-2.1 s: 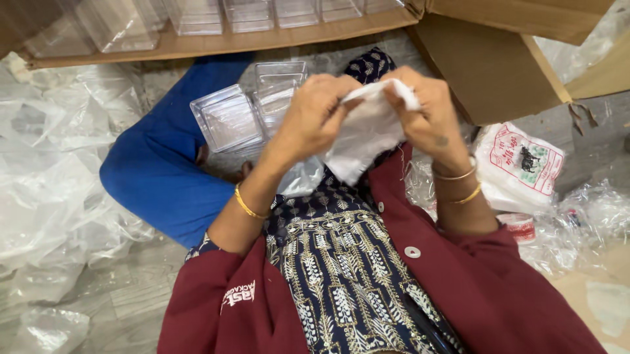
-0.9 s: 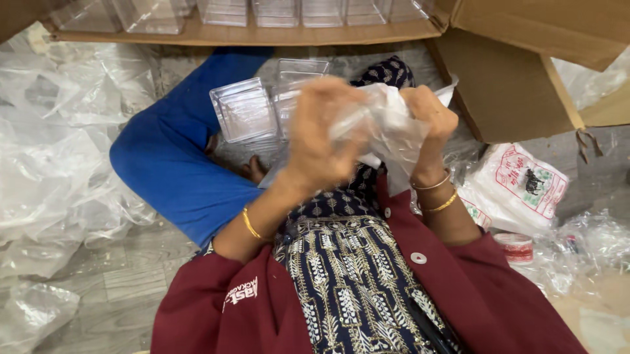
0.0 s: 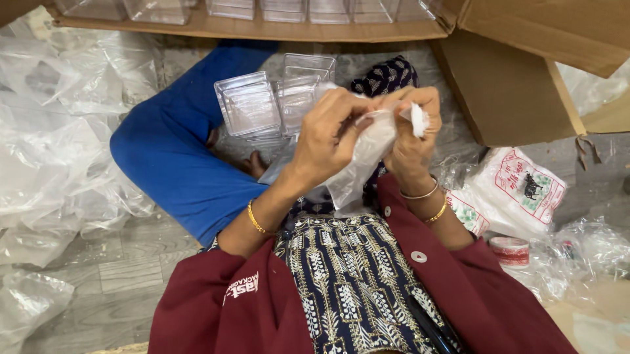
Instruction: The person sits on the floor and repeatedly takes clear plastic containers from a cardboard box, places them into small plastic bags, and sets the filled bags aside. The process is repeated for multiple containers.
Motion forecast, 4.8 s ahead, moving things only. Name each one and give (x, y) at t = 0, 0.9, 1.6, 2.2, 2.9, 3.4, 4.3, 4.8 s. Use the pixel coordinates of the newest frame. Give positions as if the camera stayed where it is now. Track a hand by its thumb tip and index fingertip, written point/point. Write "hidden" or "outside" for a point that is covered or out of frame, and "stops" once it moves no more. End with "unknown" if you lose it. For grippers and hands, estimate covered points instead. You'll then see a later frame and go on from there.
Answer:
bundle of white plastic bags: (374, 143) (373, 148) (341, 153) (372, 181) (397, 131) (371, 154) (374, 158) (354, 191)
small clear plastic bag: (356, 162) (362, 173) (327, 143) (362, 157) (106, 92) hidden hidden hidden
clear plastic container: (309, 71) (309, 71) (309, 71) (360, 92) (102, 91) hidden hidden hidden
small clear plastic bag: hidden hidden hidden hidden hidden hidden (368, 183) (339, 183)
left hand: (367, 121)/(361, 114) (388, 148)/(382, 136) (283, 106)/(276, 86) (319, 119)/(302, 91) (51, 99)/(74, 89) (227, 129)/(212, 96) (377, 146)/(369, 132) (302, 185)/(295, 161)
right hand: (399, 107)/(402, 108) (396, 107)/(392, 117) (337, 108)/(343, 97) (407, 115)/(390, 84) (431, 90)/(437, 73) (384, 108)/(387, 113) (388, 111)/(387, 116) (372, 141)/(377, 148)

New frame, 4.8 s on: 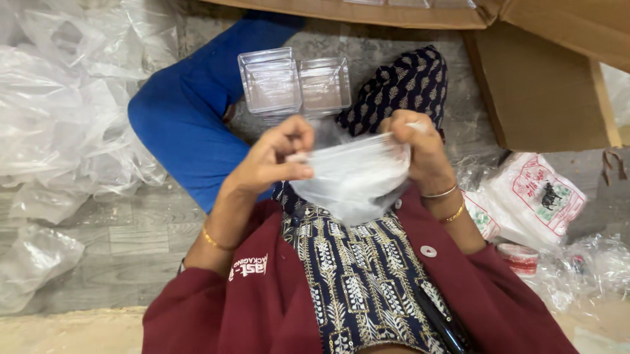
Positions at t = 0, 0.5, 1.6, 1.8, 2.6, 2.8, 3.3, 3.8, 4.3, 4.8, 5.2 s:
bundle of white plastic bags: (366, 182) (322, 137) (377, 126) (378, 116) (393, 125) (397, 120) (397, 124) (374, 162) (376, 152) (361, 161) (341, 125)
small clear plastic bag: (352, 172) (290, 73) (49, 45) outside hidden hidden hidden hidden hidden hidden hidden
clear plastic container: (269, 81) (278, 82) (50, 47) outside hidden hidden hidden hidden hidden hidden hidden
small clear plastic bag: hidden hidden hidden hidden hidden hidden hidden (365, 171) (365, 161) (348, 157) (318, 123)
left hand: (315, 170)/(310, 146) (247, 96)/(250, 94) (12, 76)/(37, 67) outside (373, 114)/(367, 99) (373, 119)/(376, 113) (383, 117)/(374, 105) (389, 120)/(378, 113) (392, 122)/(386, 110) (312, 128)/(314, 121) (268, 106)/(257, 104)
right hand: (390, 132)/(395, 141) (321, 95)/(313, 78) (425, 90)/(421, 78) (426, 89)/(411, 81) (415, 109)/(408, 106) (415, 103)/(401, 95) (399, 114)/(405, 117) (395, 111)/(400, 108) (406, 109)/(406, 107) (392, 98)/(391, 114) (316, 70)/(314, 56)

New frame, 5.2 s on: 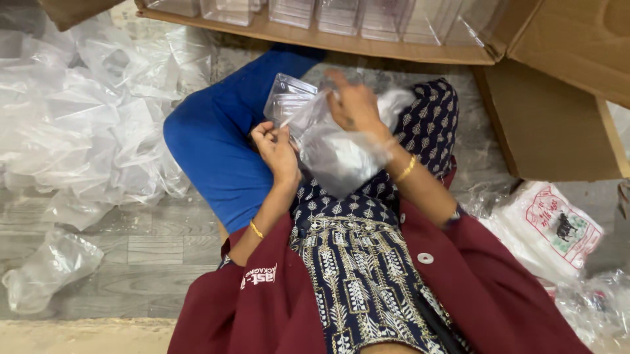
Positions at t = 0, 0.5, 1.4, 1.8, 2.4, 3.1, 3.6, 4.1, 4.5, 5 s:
bundle of white plastic bags: (354, 148) (354, 166) (399, 145) (397, 140) (380, 166) (366, 181) (360, 167) (391, 179) (402, 152) (389, 162)
small clear plastic bag: (333, 146) (337, 153) (269, 108) (93, 68) hidden hidden hidden hidden hidden hidden
clear plastic container: (291, 98) (315, 116) (269, 110) (92, 70) hidden hidden hidden hidden hidden hidden
small clear plastic bag: hidden hidden hidden hidden (369, 180) (347, 172) (361, 152) (384, 176) (270, 117) hidden
clear plastic container: hidden hidden (339, 94) (339, 94) (339, 94) (339, 94) (354, 105) (378, 164) (272, 119) hidden
left hand: (286, 127)/(275, 125) (289, 142)/(286, 139) (208, 103)/(227, 103) (102, 82)/(84, 74) (387, 141)/(381, 125) (316, 134)/(314, 130) (327, 120)/(327, 121) (359, 144)/(377, 138) (228, 98)/(240, 91) (128, 95)/(111, 82)
right hand: (333, 97)/(332, 84) (347, 102)/(348, 113) (417, 119)/(431, 89) (428, 125)/(440, 126) (406, 124)/(407, 125) (387, 150)/(394, 157) (383, 119)/(376, 120) (410, 118)/(402, 133) (422, 123)/(437, 94) (416, 133)/(425, 129)

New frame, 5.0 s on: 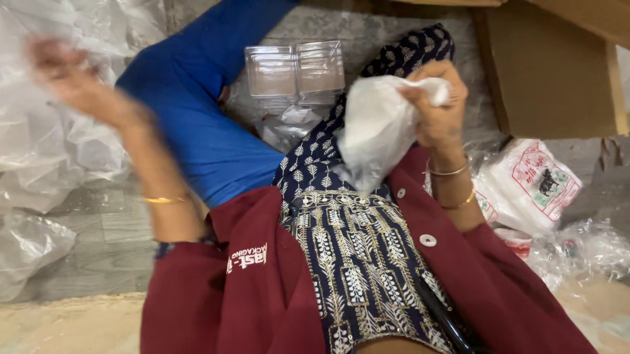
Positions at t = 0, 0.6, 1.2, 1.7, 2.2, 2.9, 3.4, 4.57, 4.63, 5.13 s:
bundle of white plastic bags: (379, 123) (362, 136) (373, 117) (376, 134) (376, 140) (331, 149) (344, 124) (358, 136) (366, 141) (376, 102)
small clear plastic bag: hidden (350, 157) (353, 139) (382, 139) (381, 140) (314, 142) (288, 103) (325, 110) (337, 119) (121, 36)
clear plastic container: (319, 67) (319, 67) (319, 67) (319, 67) (319, 67) (319, 67) (319, 67) (322, 104) (330, 122) (120, 40)
left hand: (62, 48)/(37, 31) (374, 116)/(364, 100) (338, 122)/(335, 69) (379, 122)/(375, 116) (384, 118)/(384, 104) (272, 113)/(263, 100) (244, 88)/(246, 80) (272, 87)/(279, 54) (286, 84)/(311, 70) (53, 44)/(68, 29)
right hand: (408, 89)/(418, 84) (382, 82)/(382, 88) (409, 58)/(385, 75) (378, 82)/(373, 92) (366, 89)/(370, 99) (348, 116)/(358, 121) (309, 106)/(312, 95) (356, 49)/(357, 70) (357, 58)/(357, 76) (406, 70)/(422, 26)

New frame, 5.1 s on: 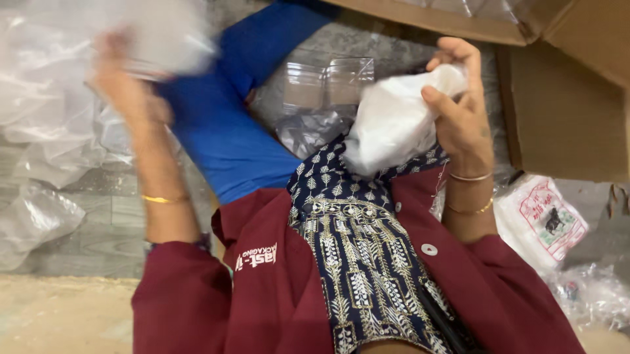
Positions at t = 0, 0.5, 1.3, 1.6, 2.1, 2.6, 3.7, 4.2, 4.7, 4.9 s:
bundle of white plastic bags: (394, 120) (409, 120) (371, 162) (369, 181) (351, 146) (394, 163) (409, 126) (407, 141) (402, 143) (398, 144)
small clear plastic bag: hidden hidden (363, 160) (362, 166) (349, 128) (391, 138) hidden hidden hidden hidden
clear plastic container: (350, 81) (350, 81) (350, 81) (350, 81) (345, 87) (390, 138) hidden hidden hidden hidden
left hand: (101, 34)/(116, 23) (18, 30)/(7, 20) (375, 132)/(372, 128) (329, 127)/(325, 112) (319, 98)/(320, 96) (359, 105)/(368, 87) outside outside outside (271, 36)/outside
right hand: (426, 93)/(445, 55) (443, 101)/(454, 97) (414, 116)/(393, 119) (405, 134)/(413, 146) (375, 101)/(370, 95) (427, 106)/(417, 116) (447, 95)/(451, 95) (447, 108)/(450, 105) (436, 111)/(443, 110) (429, 114)/(441, 112)

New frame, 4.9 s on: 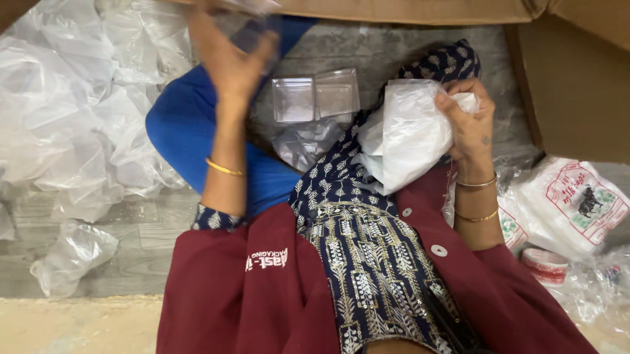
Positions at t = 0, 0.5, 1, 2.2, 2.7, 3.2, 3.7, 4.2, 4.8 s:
bundle of white plastic bags: (408, 133) (416, 134) (409, 134) (385, 139) (392, 139) (389, 148) (382, 142) (381, 148) (383, 167)
clear plastic container: (244, 22) (340, 84) (355, 85) stops
small clear plastic bag: hidden hidden hidden (371, 147) (377, 150) (380, 158) (371, 149) (372, 154) (372, 159)
left hand: (269, 43)/(221, 9) (360, 113)/(360, 54) outside (369, 106)/(373, 100) (381, 111)/(375, 110) (392, 127)/(390, 122) (359, 101)/(360, 107) (385, 119)/(383, 112) (339, 125)/(339, 122)
right hand: (438, 98)/(450, 95) (460, 97)/(463, 99) (440, 104)/(450, 100) (412, 108)/(418, 99) (417, 101)/(443, 102) (417, 104)/(412, 110) (419, 102)/(431, 98) (403, 112)/(405, 112) (415, 129)/(422, 126)

